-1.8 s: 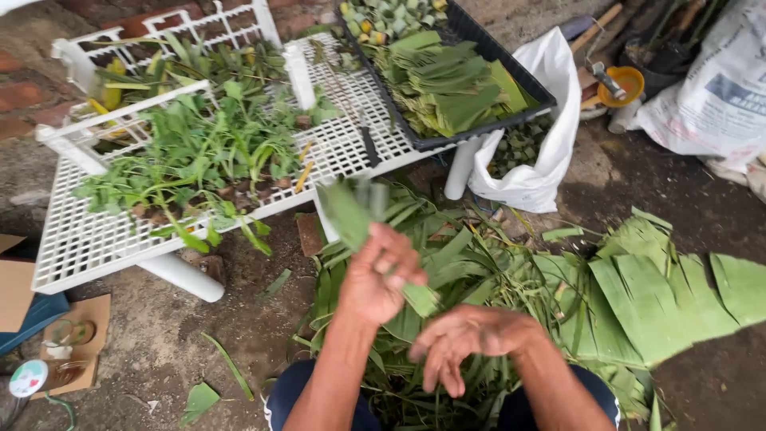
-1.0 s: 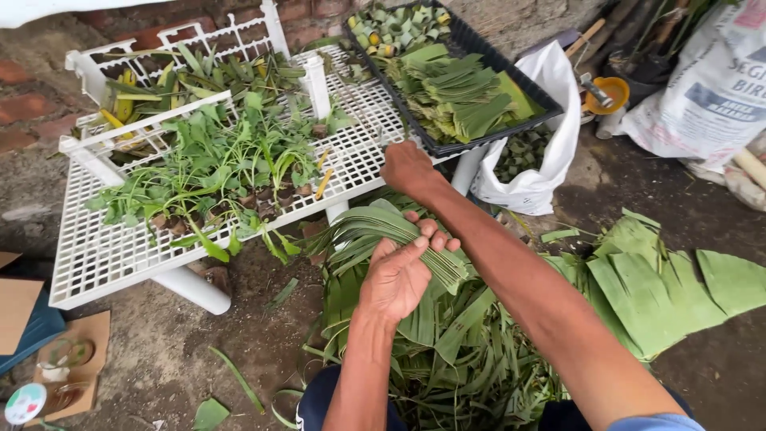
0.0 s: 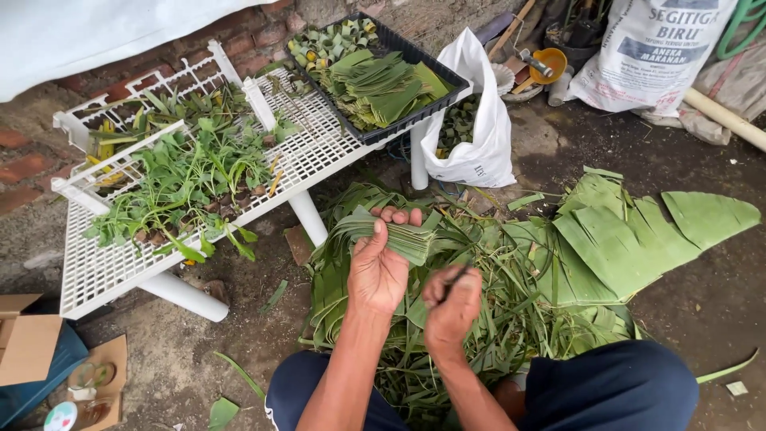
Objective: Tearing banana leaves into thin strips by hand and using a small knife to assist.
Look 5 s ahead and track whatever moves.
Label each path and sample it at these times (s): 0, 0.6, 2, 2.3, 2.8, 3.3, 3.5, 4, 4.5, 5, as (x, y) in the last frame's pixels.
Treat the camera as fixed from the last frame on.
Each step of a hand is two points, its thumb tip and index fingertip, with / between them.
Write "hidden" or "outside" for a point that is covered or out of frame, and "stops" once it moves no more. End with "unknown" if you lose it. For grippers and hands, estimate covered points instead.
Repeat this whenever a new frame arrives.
small black-handled knife: (458, 275) (481, 243) (471, 240) (465, 235) (478, 239) (434, 246) (464, 242) (461, 233) (456, 242) (467, 250)
left hand: (379, 220)/(375, 210) (406, 230)/(399, 215) (416, 230)/(405, 217) (424, 235)/(414, 219) (385, 223)/(379, 208) (379, 221)/(380, 214) (378, 222)/(377, 212) (381, 222)/(381, 213) (371, 222)/(375, 215) (375, 225)/(383, 219)
right hand: (469, 275)/(444, 274) (461, 247)/(457, 240) (464, 248)/(448, 254) (446, 240)/(449, 266) (500, 240)/(455, 245) (443, 255)/(421, 269) (437, 255)/(439, 251) (435, 248)/(438, 247) (469, 253)/(433, 247) (413, 259)/(440, 237)

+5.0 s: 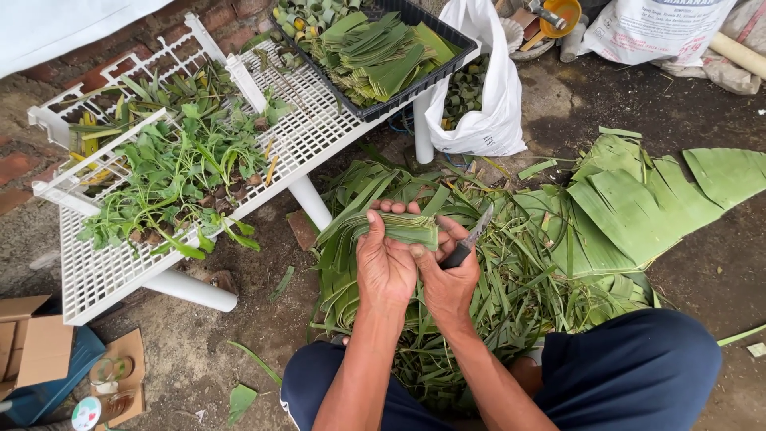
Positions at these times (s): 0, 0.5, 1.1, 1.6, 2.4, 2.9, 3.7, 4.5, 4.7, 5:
small black-handled knife: (468, 242) (467, 236) (431, 243) (437, 239) (448, 244) (456, 236) (475, 254) (478, 247) (473, 257) (459, 267)
left hand: (372, 213)/(380, 206) (370, 211)/(377, 206) (372, 214)/(380, 210) (380, 214)/(383, 207) (380, 220)/(382, 211) (403, 223)/(402, 208) (409, 226)/(405, 219) (422, 232)/(414, 232) (414, 225)/(411, 225) (400, 217)/(400, 221)
right hand: (415, 245)/(442, 219) (472, 244)/(448, 226) (437, 250)/(416, 248) (446, 249)/(425, 247) (452, 256)/(431, 255) (462, 224)/(440, 259) (438, 258)/(450, 236) (439, 263)/(446, 263) (442, 264)/(446, 270) (429, 267)/(437, 280)

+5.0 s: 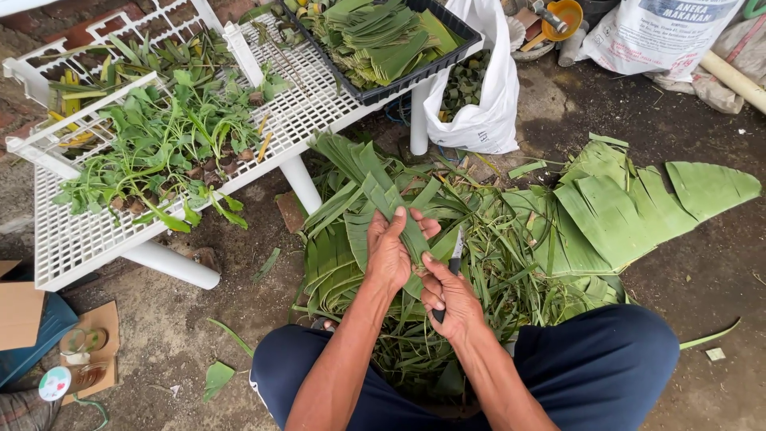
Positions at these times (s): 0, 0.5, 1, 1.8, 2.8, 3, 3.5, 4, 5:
small black-handled knife: (455, 260) (452, 265) (469, 212) (487, 224) (460, 254) (459, 255) (458, 253) (460, 253) (457, 243)
bundle of banana leaf strips: (385, 201) (387, 193) (437, 211) (435, 208) (460, 229) (463, 226) (464, 222) (468, 219) (472, 218)
left hand: (400, 205)/(400, 210) (400, 209)/(405, 215) (447, 251)/(439, 236) (435, 234)/(423, 223) (441, 259)/(437, 247) (438, 259)/(439, 247) (438, 258)/(443, 250) (440, 256)/(443, 249) (440, 247)/(450, 250)
right hand: (426, 258)/(432, 271) (428, 273)/(427, 283) (433, 229)/(472, 206) (494, 213)/(482, 207) (474, 253)/(457, 235) (470, 254)/(450, 238) (469, 254)/(450, 238) (470, 253)/(452, 238) (474, 251)/(457, 250)

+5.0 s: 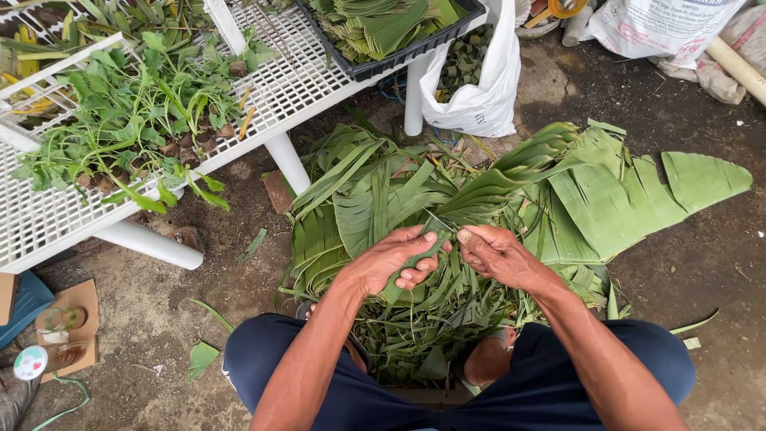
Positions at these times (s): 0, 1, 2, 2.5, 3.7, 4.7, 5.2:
small black-handled knife: (452, 229) (461, 265) (480, 291) (625, 223) (479, 289) (559, 318) (540, 299)
bundle of banana leaf strips: (469, 204) (422, 300) (422, 333) (404, 334) (462, 318) (536, 326) (513, 293)
short cut stack of banana leaf strips: hidden hidden hidden hidden (442, 240) (387, 187) outside
left hand: (435, 234)/(445, 236) (461, 290)/(440, 278) (470, 335)/(448, 312) (435, 297)/(432, 291) (458, 254)/(459, 247) (394, 194)/(380, 189) outside
right hand: (469, 237)/(452, 236) (472, 276)/(464, 282) (498, 303)/(482, 299) (620, 232)/(623, 247) (454, 305)/(467, 325) (537, 329)/(530, 336) unknown

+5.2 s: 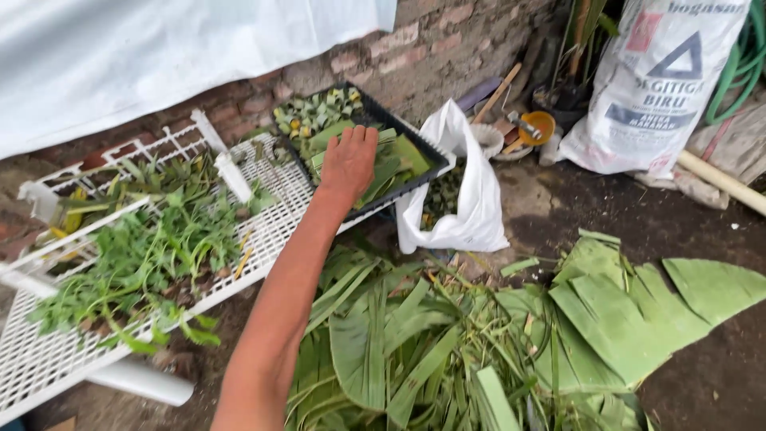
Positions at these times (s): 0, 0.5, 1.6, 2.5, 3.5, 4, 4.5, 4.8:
small black-handled knife: outside (530, 430) outside outside outside outside outside outside
bundle of banana leaf strips: outside (495, 408) outside (426, 412) (425, 425) (431, 429) (425, 416) outside
short cut stack of banana leaf strips: (381, 136) (343, 136) hidden hidden hidden hidden hidden hidden
left hand: (364, 151)/(368, 139) (383, 177)/(366, 149) outside (429, 417)/(446, 390) (414, 385)/(429, 383) (420, 394)/(436, 393) (429, 428)/(451, 420) outside

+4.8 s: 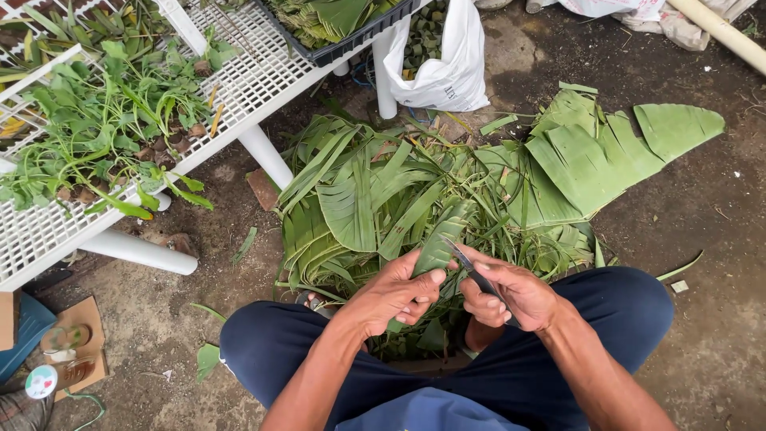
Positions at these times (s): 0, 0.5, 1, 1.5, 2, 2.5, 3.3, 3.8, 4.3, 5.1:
small black-handled knife: (472, 271) (463, 266) (451, 262) (432, 263) (461, 274) (619, 220) (483, 184) (457, 255) (446, 261) (373, 163)
bundle of banana leaf strips: (433, 254) (428, 266) (420, 278) (421, 291) (431, 283) (440, 354) (342, 175) outside outside outside
left hand: (442, 271)/(454, 259) (435, 267)/(449, 267) (410, 242)/(439, 276) (441, 261)/(435, 280) (439, 277)/(442, 286) (431, 365)/(415, 380) (350, 173)/(338, 148) outside outside (269, 119)/(263, 111)
right hand: (482, 264)/(447, 239) (477, 266)/(452, 240) (462, 275)/(437, 243) (461, 280)/(433, 245) (465, 289)/(460, 242) (617, 237)/(625, 195) (486, 202)/(475, 191) (457, 264)/(452, 244) (448, 265)/(442, 256) (383, 179)/(371, 152)

